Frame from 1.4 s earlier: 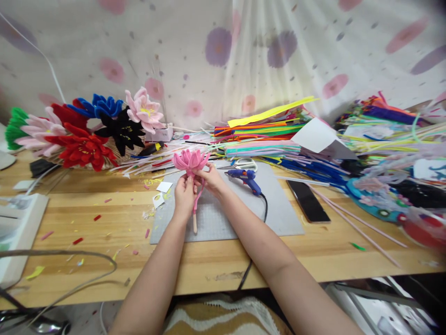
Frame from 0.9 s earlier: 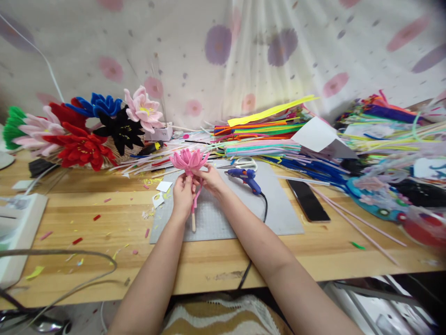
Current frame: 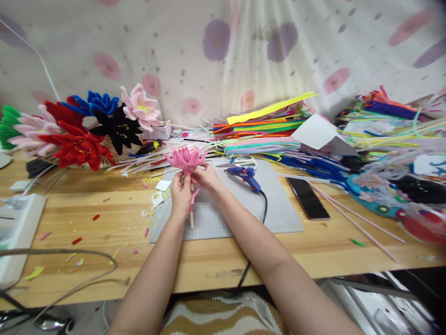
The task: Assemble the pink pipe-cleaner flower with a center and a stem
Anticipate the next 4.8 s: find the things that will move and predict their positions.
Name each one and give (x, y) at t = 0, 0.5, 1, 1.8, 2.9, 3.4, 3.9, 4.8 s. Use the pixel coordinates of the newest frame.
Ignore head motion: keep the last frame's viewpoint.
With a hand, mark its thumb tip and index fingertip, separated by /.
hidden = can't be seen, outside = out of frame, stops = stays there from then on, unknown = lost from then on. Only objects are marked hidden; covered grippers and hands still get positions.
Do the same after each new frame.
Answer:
pink pipe-cleaner flower on a stick: (187, 167) (185, 167) (182, 167) (183, 169) (185, 166) (185, 164) (195, 159) (193, 171)
left hand: (192, 172)/(189, 173) (187, 171)/(187, 177) (182, 167)/(184, 178) (181, 170)/(186, 176) (186, 170)/(189, 170) (184, 167)/(189, 173) unknown
right hand: (188, 167)/(195, 165) (187, 169)/(198, 163) (184, 170)/(197, 163) (192, 168)/(197, 173) (192, 170)/(194, 175) (200, 173)/(199, 173) (175, 177)/(174, 169) (203, 174)/(202, 170)

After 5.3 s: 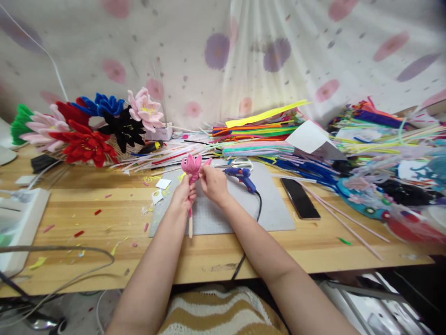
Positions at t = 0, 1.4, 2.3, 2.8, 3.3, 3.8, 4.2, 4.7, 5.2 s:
pink pipe-cleaner flower on a stick: (192, 171) (184, 169) stops
blue hot glue gun: (241, 175) (239, 173) (211, 171) (210, 171) (209, 171) (212, 171) (213, 171) (213, 170) (210, 171)
left hand: (192, 173)/(193, 179) (184, 169)/(186, 174) (187, 174)/(187, 176) stops
right hand: (202, 176)/(199, 173) (235, 182)/(241, 178) (204, 180)/(205, 176) (204, 179)/(204, 175) (202, 180)/(203, 175) (204, 180)/(204, 175) (206, 179)/(206, 175) (206, 179)/(207, 176) (203, 181)/(204, 178)

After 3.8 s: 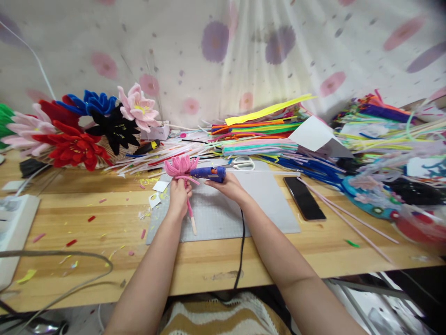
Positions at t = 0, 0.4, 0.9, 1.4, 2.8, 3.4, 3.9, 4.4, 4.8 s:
pink pipe-cleaner flower on a stick: (182, 172) (182, 173) (182, 173) (183, 173) (182, 176) (181, 173) (181, 174) (188, 177) (191, 178)
blue hot glue gun: (212, 173) (213, 173) (213, 173) (209, 174) (246, 177) (248, 180) stops
left hand: (186, 177)/(186, 178) (186, 177)/(185, 179) (186, 178)/(185, 180) (187, 178)/(185, 178) (184, 172)/(184, 181) (185, 177)/(187, 180) (186, 177)/(186, 180) (192, 180)/(192, 183) (194, 181)/(195, 184)
right hand: (204, 182)/(204, 176) (205, 181)/(205, 176) (206, 182)/(206, 177) (202, 184)/(204, 180) (241, 182)/(243, 180) (228, 197)/(236, 194) (189, 175)/(191, 178) (201, 168)/(202, 170) (204, 173)/(205, 174)

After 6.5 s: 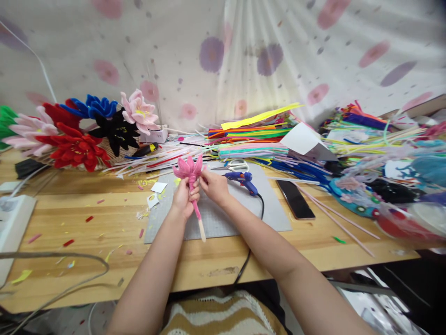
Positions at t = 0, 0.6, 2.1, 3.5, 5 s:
right hand: (200, 178)/(200, 179) (199, 177)/(199, 178) (191, 173)/(192, 175) (199, 177)/(197, 174) (199, 175)/(198, 179)

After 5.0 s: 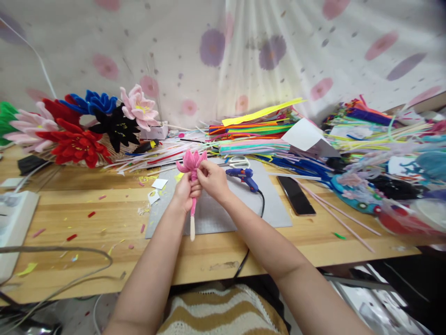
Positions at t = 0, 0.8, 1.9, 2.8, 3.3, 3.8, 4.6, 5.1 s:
pink pipe-cleaner flower on a stick: (192, 169) (190, 168) (187, 170) (185, 171) (186, 172) (184, 171) stops
blue hot glue gun: (243, 176) (243, 176) (243, 176) (243, 176) (241, 166) (217, 164) (210, 162) (207, 161)
left hand: (195, 173)/(194, 177) (190, 171)/(194, 175) (188, 170)/(191, 175) (185, 170)/(187, 171) (185, 171)/(188, 172) (184, 170)/(187, 173) (182, 171)/(184, 175) (182, 171)/(183, 175)
right hand: (200, 171)/(199, 175) (197, 171)/(196, 176) (190, 169)/(191, 171) (249, 188)/(259, 191) (237, 178)/(236, 176) (213, 173)/(217, 176) (205, 170)/(212, 173) (202, 170)/(210, 171)

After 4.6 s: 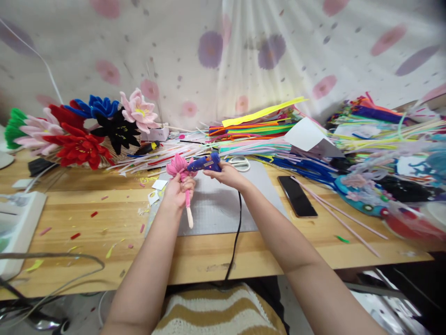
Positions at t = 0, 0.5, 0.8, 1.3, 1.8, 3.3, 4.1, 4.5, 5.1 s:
blue hot glue gun: (207, 164) (205, 162) (207, 162) (207, 161) (207, 161) (209, 162) (216, 160) (232, 159) (238, 172)
right hand: (203, 172)/(210, 175) (200, 171)/(208, 172) (202, 171)/(209, 170) (202, 171)/(208, 170) (203, 170)/(209, 169) (205, 171)/(212, 171) (213, 169)/(214, 173) (226, 167)/(223, 172) (234, 177)/(238, 175)

